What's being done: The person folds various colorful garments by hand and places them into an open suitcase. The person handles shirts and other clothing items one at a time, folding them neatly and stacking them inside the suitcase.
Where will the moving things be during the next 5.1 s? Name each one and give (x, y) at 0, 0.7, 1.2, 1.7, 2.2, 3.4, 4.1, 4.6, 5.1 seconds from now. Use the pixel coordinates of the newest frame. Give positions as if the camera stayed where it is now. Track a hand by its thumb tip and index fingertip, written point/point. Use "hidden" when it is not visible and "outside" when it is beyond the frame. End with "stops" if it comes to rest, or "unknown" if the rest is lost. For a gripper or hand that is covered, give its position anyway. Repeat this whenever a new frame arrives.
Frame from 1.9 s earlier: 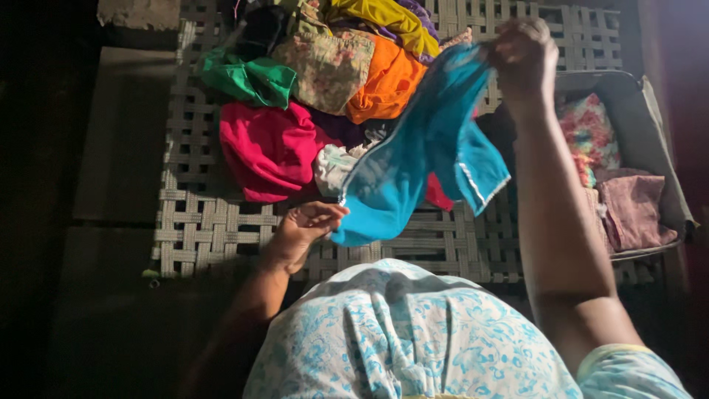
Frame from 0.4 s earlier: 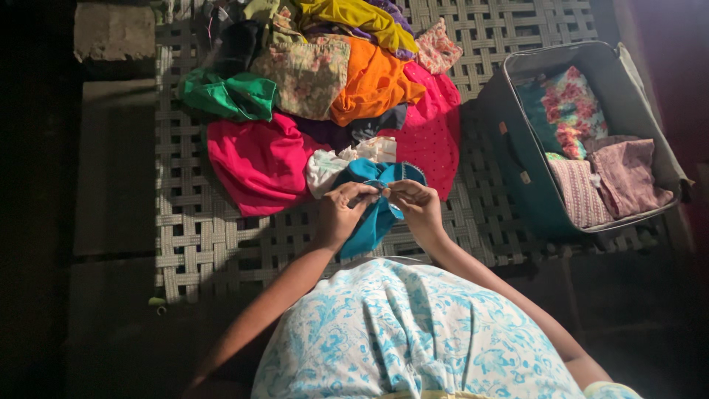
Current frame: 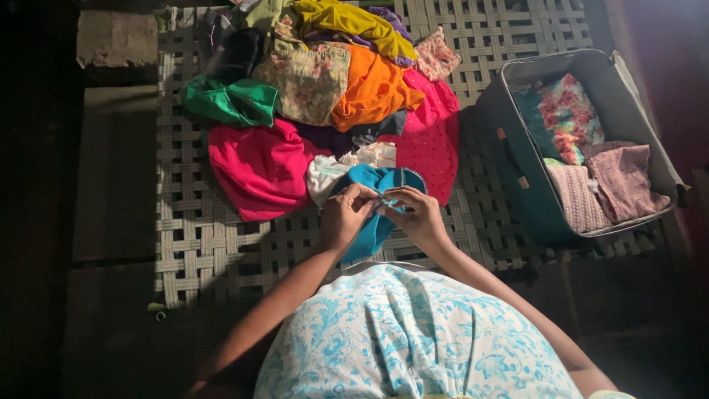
turquoise cloth with white trim: (374, 208) (439, 174) (437, 173) (442, 175) (445, 180) (381, 173) (398, 157) (380, 179) (397, 194)
left hand: (377, 200)/(374, 196) (343, 234)/(340, 227) (293, 168)/(289, 145) (303, 174)/(301, 151) (247, 184)/(253, 170) (375, 147)/(385, 134) (310, 141)/(318, 124) (400, 140)/(406, 124) (378, 188)/(365, 161)
right hand: (385, 210)/(385, 198) (545, 107)/(553, 98) (601, 130)/(610, 125) (625, 133)/(633, 128) (666, 156)/(676, 139) (403, 180)/(407, 121) (468, 123)/(468, 109) (389, 162)/(390, 136) (389, 154)/(388, 133)

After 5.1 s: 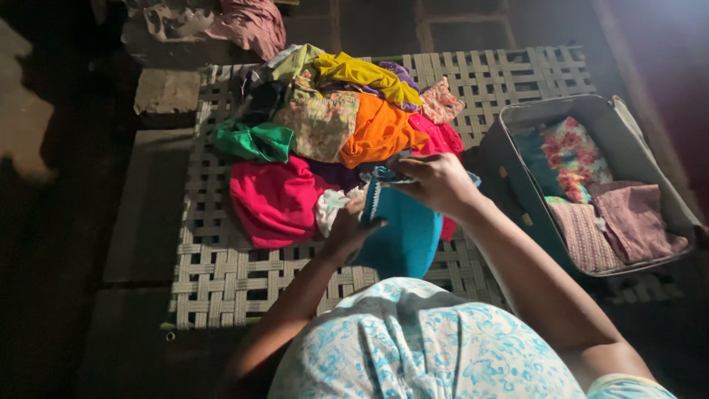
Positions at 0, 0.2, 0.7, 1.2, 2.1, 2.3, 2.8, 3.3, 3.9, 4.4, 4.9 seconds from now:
turquoise cloth with white trim: (403, 225) (418, 211) (403, 211) (376, 202) (390, 214) (390, 199) (410, 200) (395, 214) (405, 209) (420, 207) (443, 201)
left hand: (386, 220)/(374, 193) (383, 233)/(385, 221) (381, 186)/(389, 186) (359, 180)/(365, 180) (354, 186)/(360, 187) (343, 184)/(347, 181) (361, 189)/(365, 179) (371, 190)/(376, 176) (357, 191)/(362, 175) (369, 207)/(369, 188) (392, 203)/(379, 167)
right hand: (393, 187)/(391, 168) (423, 172)/(433, 164) (490, 147)/(503, 136) (416, 222)/(398, 223) (436, 208)/(418, 205) (443, 197)/(439, 196) (482, 184)/(480, 180) (467, 193)/(462, 194) (470, 206)/(473, 178) (493, 199)/(495, 178) (526, 197)/(537, 170)

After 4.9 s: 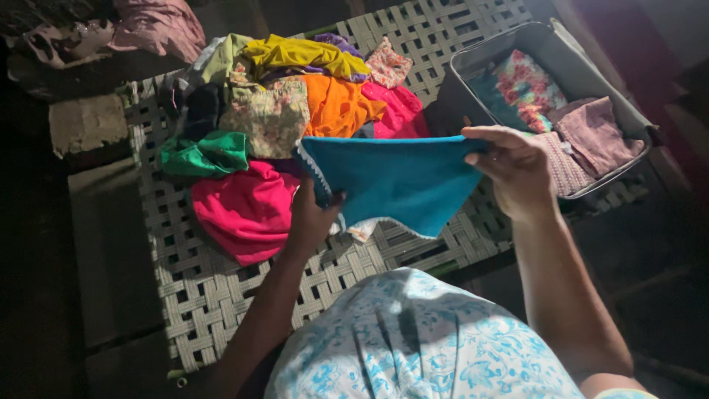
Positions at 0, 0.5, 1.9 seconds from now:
turquoise cloth with white trim: (393, 181) (376, 238) (526, 247)
left hand: (346, 195)/(322, 161) (335, 207)/(316, 166) (477, 224)/(480, 217)
right hand: (470, 157)/(473, 129) (415, 214)/(402, 216) (565, 266)/(568, 258)

